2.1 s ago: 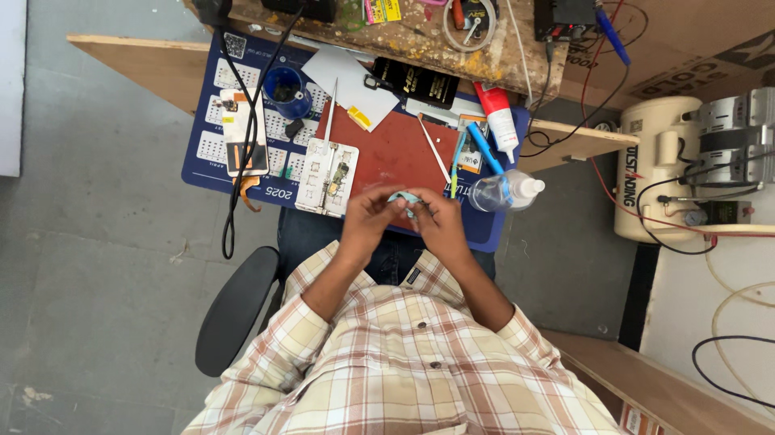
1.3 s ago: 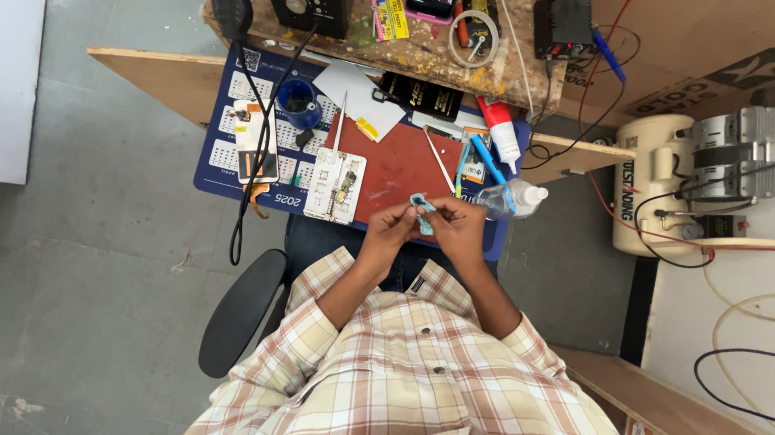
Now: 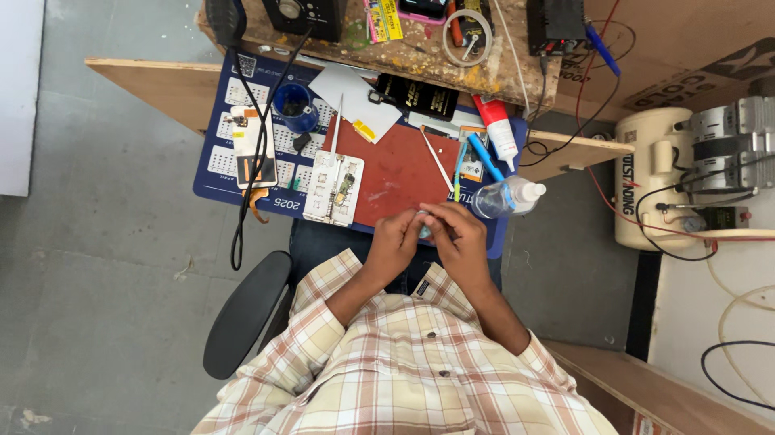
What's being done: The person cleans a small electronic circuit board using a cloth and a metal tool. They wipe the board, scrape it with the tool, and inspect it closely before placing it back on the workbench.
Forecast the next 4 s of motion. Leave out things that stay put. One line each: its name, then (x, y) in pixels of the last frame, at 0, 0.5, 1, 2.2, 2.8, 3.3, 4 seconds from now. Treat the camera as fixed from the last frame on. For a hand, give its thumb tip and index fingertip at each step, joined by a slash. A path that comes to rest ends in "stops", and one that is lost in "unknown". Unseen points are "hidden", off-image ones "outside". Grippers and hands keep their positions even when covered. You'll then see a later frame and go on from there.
light blue cleaning cloth: (425, 231) (413, 229) (415, 239) (406, 212) (416, 210) (398, 207) (417, 223)
left hand: (422, 218)/(423, 221) (414, 216)/(416, 228) (416, 216)/(423, 227) (393, 202)/(402, 198) (420, 222)/(417, 205) (401, 205)/(398, 204) (419, 227)/(413, 228)
right hand: (426, 219)/(423, 206) (417, 234)/(418, 209) (426, 219)/(426, 215) (439, 219)/(439, 210) (424, 211)/(425, 206) (405, 219)/(405, 206) (427, 233)/(428, 227)

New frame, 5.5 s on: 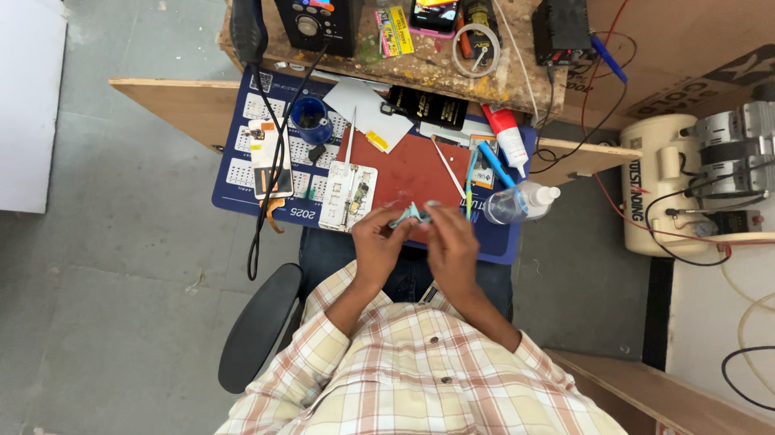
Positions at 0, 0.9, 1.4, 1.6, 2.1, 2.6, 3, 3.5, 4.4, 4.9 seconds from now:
light blue cleaning cloth: (409, 215) (415, 240) (418, 246) (411, 241) (415, 212) (425, 208) (432, 212) (421, 209) (405, 184) (406, 197)
left hand: (411, 220)/(409, 215) (403, 225)/(405, 225) (409, 236)/(409, 232) (407, 231)/(410, 228) (400, 203)/(400, 195) (406, 201)/(408, 191) (415, 218)/(418, 210) (402, 196)/(407, 195) (387, 173)/(388, 171) (381, 181)/(389, 179)
right hand: (432, 222)/(433, 211) (430, 225)/(424, 216) (426, 235)/(420, 236) (418, 243)/(413, 243) (437, 213)/(437, 208) (446, 204)/(440, 205) (467, 193)/(448, 202) (437, 209)/(437, 197) (410, 213)/(429, 201) (422, 208)/(426, 202)

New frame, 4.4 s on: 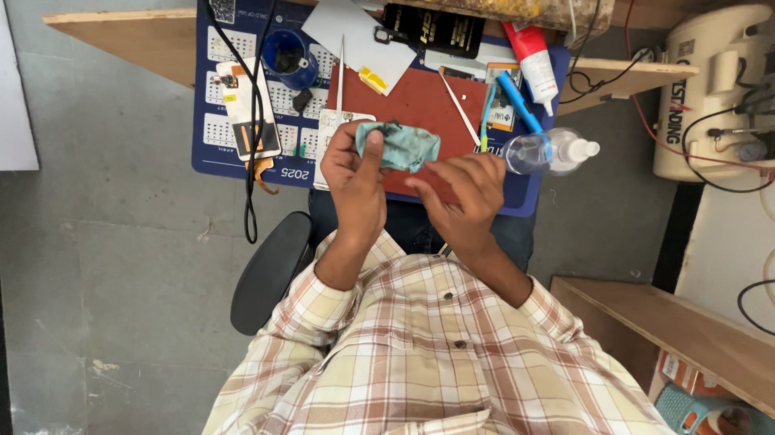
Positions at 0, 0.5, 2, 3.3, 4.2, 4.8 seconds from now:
light blue cleaning cloth: (401, 145) (404, 157) (402, 198) (415, 194) (399, 184) (412, 177)
left hand: (377, 133)/(378, 128) (372, 138)/(381, 136) (400, 175)/(396, 178) (422, 188)/(412, 187) (385, 169)/(397, 174) (381, 168)/(386, 174)
right hand: (407, 180)/(430, 167) (423, 173)/(427, 167) (410, 194)/(427, 193) (431, 201)/(428, 178) (422, 174)/(411, 179) (436, 184)/(421, 155)

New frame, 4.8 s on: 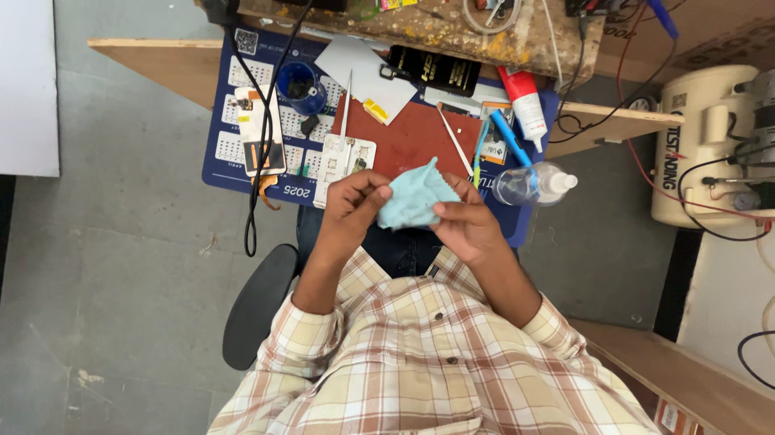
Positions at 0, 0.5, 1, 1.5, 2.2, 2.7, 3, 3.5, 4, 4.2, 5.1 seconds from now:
light blue cleaning cloth: (415, 198) (411, 221) (444, 153) (397, 199) (424, 198) (426, 214) (426, 223) (435, 224) (432, 215) stops
left hand: (387, 188)/(392, 194) (391, 199)/(396, 200) (341, 153)/(398, 129) (340, 153)/(392, 122) (441, 193)/(438, 169) (425, 197)/(437, 194) (426, 210)/(432, 199) (434, 212)/(427, 209) (428, 193)/(433, 205) (431, 192)/(432, 218) (436, 189)/(453, 207)
right hand: (437, 205)/(425, 178) (433, 189)/(419, 193) (442, 197)/(448, 164) (409, 208)/(398, 186) (439, 195)/(435, 187) (436, 206)/(434, 184) (440, 203)/(445, 212) (441, 211)/(435, 215) (448, 215)/(426, 203) (443, 217)/(428, 210) (458, 207)/(454, 197)

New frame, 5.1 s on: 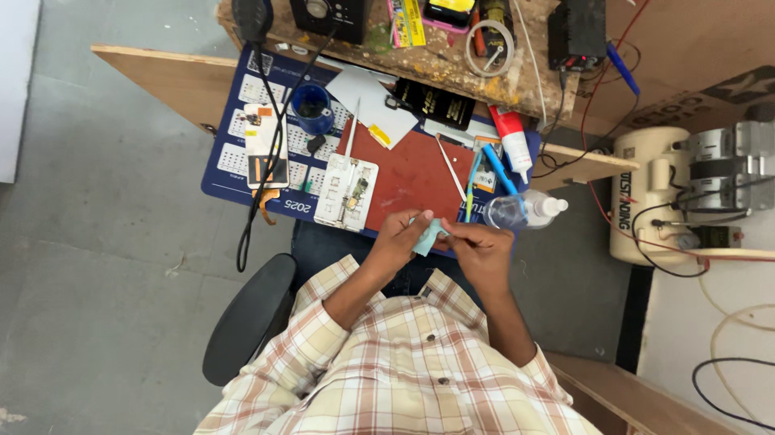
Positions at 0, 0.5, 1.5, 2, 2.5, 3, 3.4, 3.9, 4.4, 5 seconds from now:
light blue cleaning cloth: (427, 237) (430, 231) (433, 215) (436, 212) (508, 106) (480, 101) stops
small blue-green circuit board: hidden hidden hidden hidden (424, 214) (419, 217) (421, 218) (424, 217) (464, 224) (470, 234)
left hand: (428, 214)/(442, 233) (413, 204)/(417, 233) (410, 214)/(419, 206) (423, 232)/(430, 227) (402, 221)/(398, 207) (399, 219)/(395, 207) (400, 223)/(398, 213) (406, 221)/(403, 211) (440, 229)/(439, 213) (447, 239)/(448, 222)
right hand: (447, 233)/(444, 223) (433, 222)/(437, 209) (442, 221)/(437, 219) (463, 226)/(455, 230) (563, 113)/(603, 76) (550, 251)/(558, 213) (494, 268)/(494, 239) (491, 261)/(491, 228) (465, 232)/(474, 207) (485, 230)/(490, 215)

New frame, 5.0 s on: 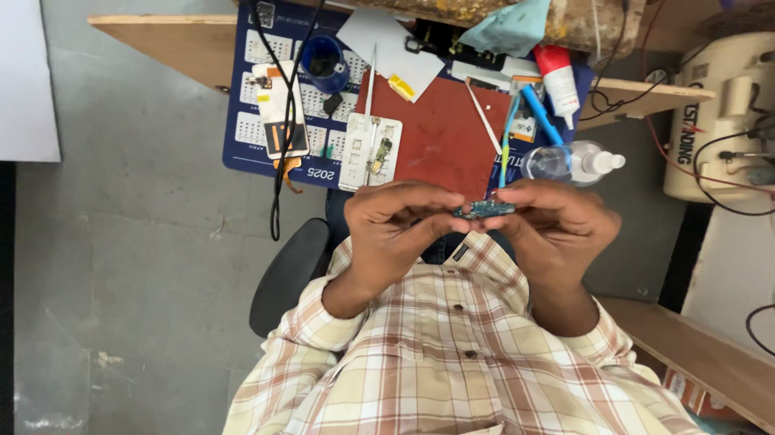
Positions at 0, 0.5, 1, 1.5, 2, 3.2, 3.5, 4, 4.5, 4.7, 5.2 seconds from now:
small blue-green circuit board: (484, 210) (483, 205) (482, 208) (472, 208) (471, 208) (469, 212) (462, 211) (471, 208) (458, 199) (458, 199) (470, 201)
left hand: (456, 216)/(457, 197) (453, 214)/(452, 193) (452, 216)/(451, 200) (447, 209)/(447, 210) (449, 214)/(452, 187) (439, 206)/(434, 207) (440, 211)/(434, 180) (447, 217)/(445, 179) (441, 206)/(439, 181) (441, 204)/(441, 180) (445, 199)/(442, 199)
right hand: (503, 204)/(509, 185) (505, 214)/(510, 185) (502, 216)/(507, 197) (485, 218)/(501, 191) (480, 216)/(496, 190) (469, 218)/(491, 195) (470, 217)/(487, 195) (493, 203)/(493, 203) (473, 207)/(485, 177) (476, 205)/(485, 181) (477, 208)/(490, 184)

